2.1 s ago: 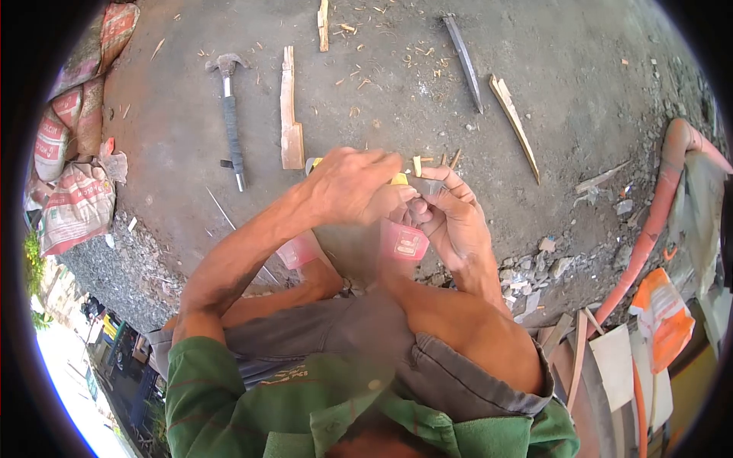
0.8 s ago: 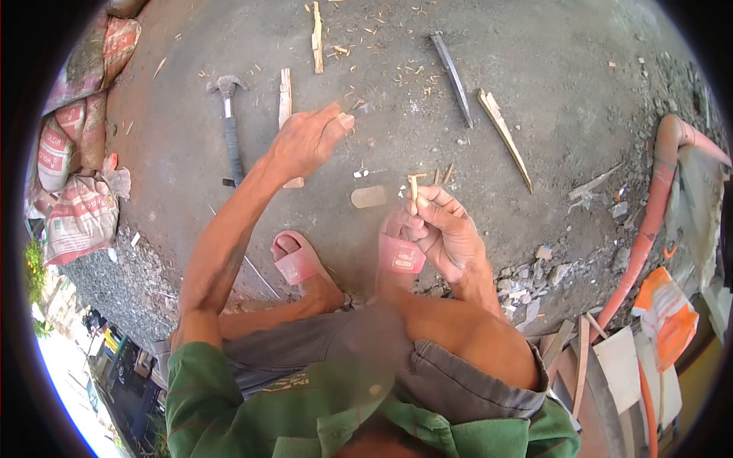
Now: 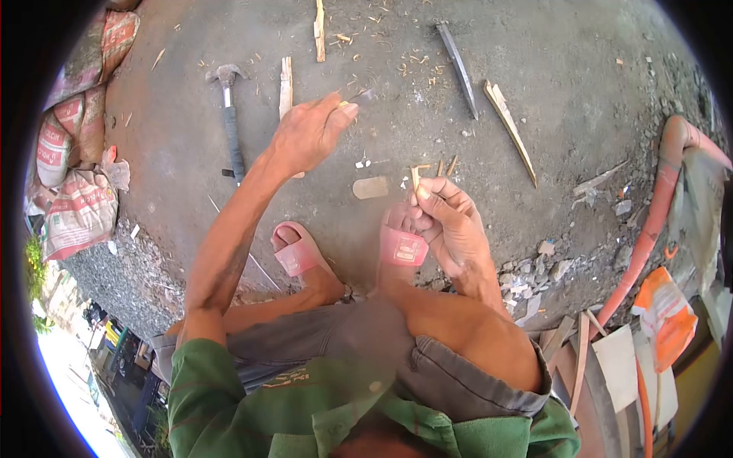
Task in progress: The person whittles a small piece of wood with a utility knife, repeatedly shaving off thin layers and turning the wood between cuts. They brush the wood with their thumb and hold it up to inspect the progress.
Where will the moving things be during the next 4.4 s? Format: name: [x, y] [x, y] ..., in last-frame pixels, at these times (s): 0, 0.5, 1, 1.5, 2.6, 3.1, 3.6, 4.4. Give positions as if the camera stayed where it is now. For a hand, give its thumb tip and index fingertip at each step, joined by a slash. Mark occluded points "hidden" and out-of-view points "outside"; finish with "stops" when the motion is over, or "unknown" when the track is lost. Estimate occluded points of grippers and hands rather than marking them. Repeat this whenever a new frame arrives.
yellow utility knife: [344, 105] [377, 145] [397, 161] [408, 177] [376, 130] [406, 177] [390, 126] [340, 95]
small wooden peg: [416, 181] [409, 182] [428, 179] [424, 172] [415, 175] [419, 169] [425, 168] [427, 180]
left hand: [360, 117]/[338, 118] [411, 165]/[404, 172] [407, 178]/[390, 168] [413, 194]/[388, 178] [388, 142]/[367, 137] [412, 196]/[388, 176] [391, 132]/[394, 153] [353, 112]/[343, 115]
right hand: [426, 193]/[420, 189] [426, 182]/[406, 191] [437, 185]/[428, 193] [427, 192]/[423, 188] [426, 184]/[422, 197] [425, 189]/[423, 184] [436, 178]/[425, 191] [442, 191]/[430, 204]

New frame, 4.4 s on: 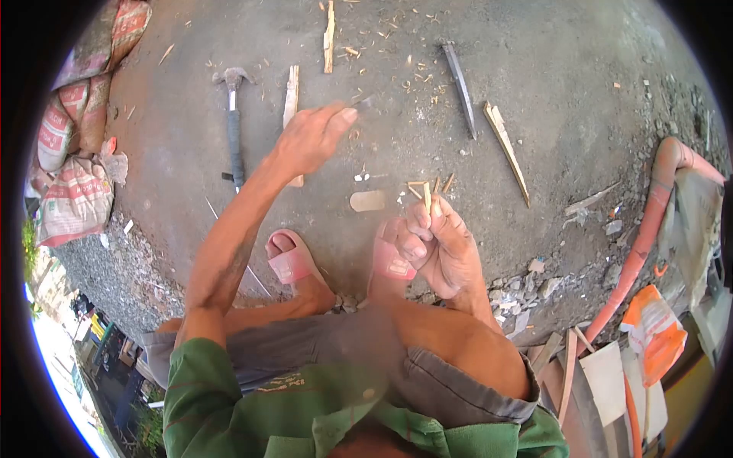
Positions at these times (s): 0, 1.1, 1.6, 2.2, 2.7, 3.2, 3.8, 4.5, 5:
yellow utility knife: [347, 109] [397, 184] [396, 200] [401, 201] [389, 187] [371, 152] [373, 164] [390, 174] [405, 190]
small wooden peg: [427, 197] [423, 198] [413, 194] [416, 193] [412, 206] [420, 189] [411, 187] [424, 177] [420, 179]
left hand: [359, 127]/[348, 128] [409, 204]/[393, 181] [400, 214]/[387, 195] [407, 215]/[388, 200] [397, 204]/[375, 191] [383, 164]/[363, 157] [397, 179]/[394, 169] [407, 193]/[390, 179] [406, 204]/[386, 188]
right hand: [441, 208]/[428, 221] [428, 203]/[421, 182] [423, 218]/[415, 191] [423, 214]/[420, 193] [423, 209]/[417, 188] [432, 202]/[422, 178] [427, 195]/[415, 182] [431, 187]/[425, 178] [428, 202]/[423, 182]

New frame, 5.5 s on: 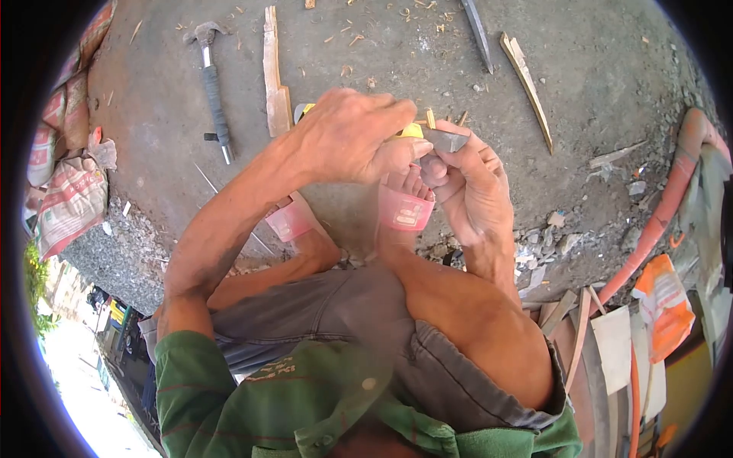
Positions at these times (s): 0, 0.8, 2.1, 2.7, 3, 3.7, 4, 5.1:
yellow utility knife: [411, 132] [415, 137] [408, 145] [404, 149] [400, 143] [397, 148] [388, 131] [410, 151]
small wooden peg: [431, 121] [433, 125] [426, 134] [422, 138] [421, 138] [421, 143] [419, 157] [425, 139]
left hand: [416, 147]/[390, 128] [420, 152]/[390, 141] [409, 162]/[389, 145] [415, 166]/[389, 154] [412, 159]/[386, 145] [404, 163]/[381, 147] [396, 149]/[368, 131] [419, 172]/[394, 156]
right hand: [447, 139]/[437, 127] [452, 148]/[434, 112] [437, 160]/[427, 120] [428, 161]/[418, 124] [426, 163]/[416, 131] [423, 167]/[416, 131] [421, 166]/[409, 131] [425, 168]/[421, 118]

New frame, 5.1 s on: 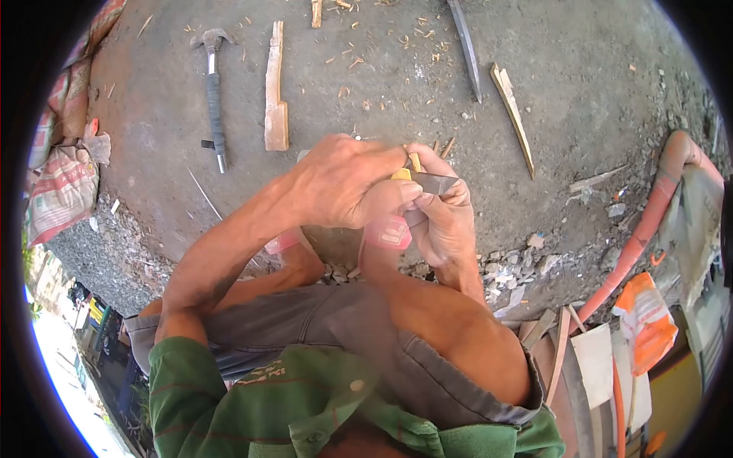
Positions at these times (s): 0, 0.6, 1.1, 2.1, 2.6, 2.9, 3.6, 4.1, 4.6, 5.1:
yellow utility knife: [401, 175] [389, 173] [391, 176] [389, 177] [354, 112] [391, 173] [385, 166] [362, 116] [370, 127] [398, 159]
small wooden peg: [416, 165] [405, 163] [408, 166] [408, 165] [409, 176] [409, 161] [406, 158] [403, 156] [404, 164] [414, 150]
left hand: [408, 195]/[386, 179] [394, 189]/[378, 167] [395, 191]/[380, 168] [394, 193]/[380, 171] [370, 125]/[345, 114] [399, 189]/[379, 168] [397, 181]/[375, 161] [392, 129]/[377, 136] [405, 145]/[399, 151] [406, 176]/[383, 155]
right hand: [415, 192]/[413, 145] [410, 194]/[404, 146] [411, 196]/[406, 161] [413, 192]/[411, 166] [416, 190]/[411, 175] [418, 183]/[414, 164] [420, 179]/[412, 162] [413, 171]/[407, 160] [416, 174]/[405, 160] [422, 178]/[417, 150]

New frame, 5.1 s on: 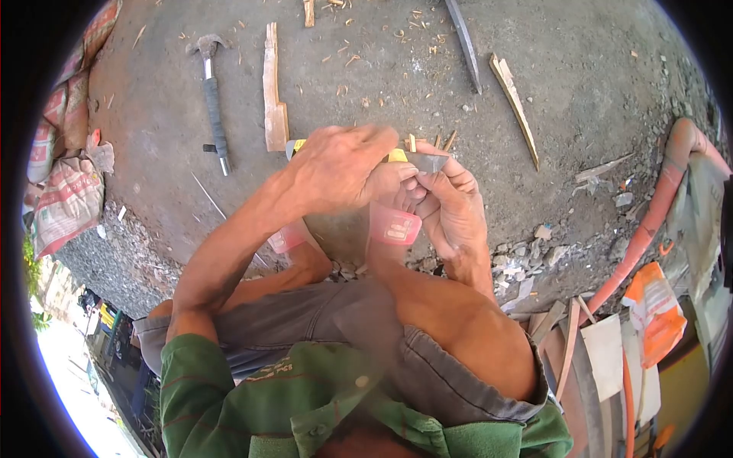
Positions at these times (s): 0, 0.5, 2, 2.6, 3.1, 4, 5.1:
yellow utility knife: [396, 156] [396, 155] [397, 154] [400, 155] [400, 155] [365, 130] [394, 118]
small wooden peg: [412, 145] [414, 147] [413, 144] [414, 144] [415, 142] [408, 154] [442, 130]
left hand: [405, 173]/[382, 152] [406, 168]/[383, 150] [405, 167]/[382, 151] [404, 167]/[386, 152] [403, 168]/[391, 151] [392, 141]/[386, 135] [410, 137]/[389, 119]
right hand: [422, 174]/[416, 146] [426, 170]/[421, 150] [426, 163]/[418, 152] [429, 162]/[420, 148] [432, 160]/[420, 147] [426, 162]/[418, 155] [448, 142]/[438, 130]

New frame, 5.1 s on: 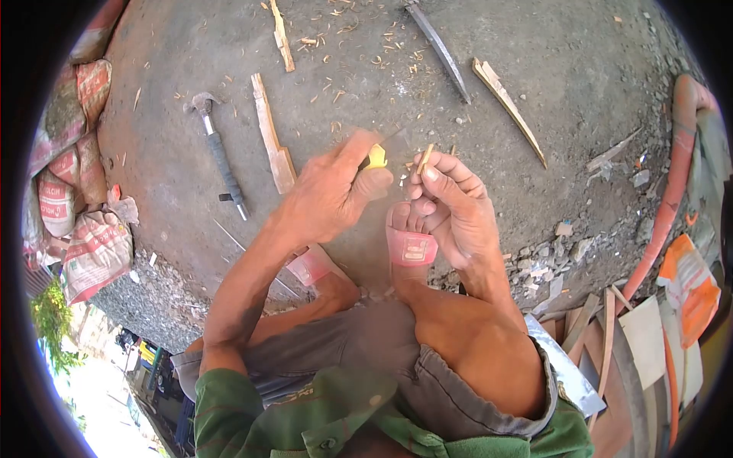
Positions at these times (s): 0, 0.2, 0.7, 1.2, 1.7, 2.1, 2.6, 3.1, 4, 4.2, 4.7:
yellow utility knife: [376, 157] [395, 182] [394, 176] [399, 203] [394, 206] [390, 195] [384, 185] [349, 139] [321, 126] [288, 128] [270, 120]
small wooden peg: [425, 159] [414, 164] [415, 166] [416, 188] [410, 192] [406, 190] [408, 206] [392, 170] [351, 152] [320, 149] [320, 150]
left hand: [392, 174]/[374, 157] [405, 199]/[384, 172] [399, 191]/[374, 182] [403, 219]/[384, 205] [391, 220]/[378, 211] [391, 209]/[376, 197] [385, 200]/[357, 188] [357, 163]/[316, 142] [325, 150]/[300, 138] [291, 147]/[279, 139] [304, 129]/[314, 127]
right hand: [432, 170]/[420, 159] [427, 181]/[416, 166] [416, 193]/[407, 157] [419, 211]/[408, 177] [409, 215]/[403, 180] [407, 213]/[401, 178] [407, 213]/[400, 183] [393, 185]/[376, 130] [347, 158]/[339, 116] [317, 164]/[314, 122] [334, 159]/[327, 148]

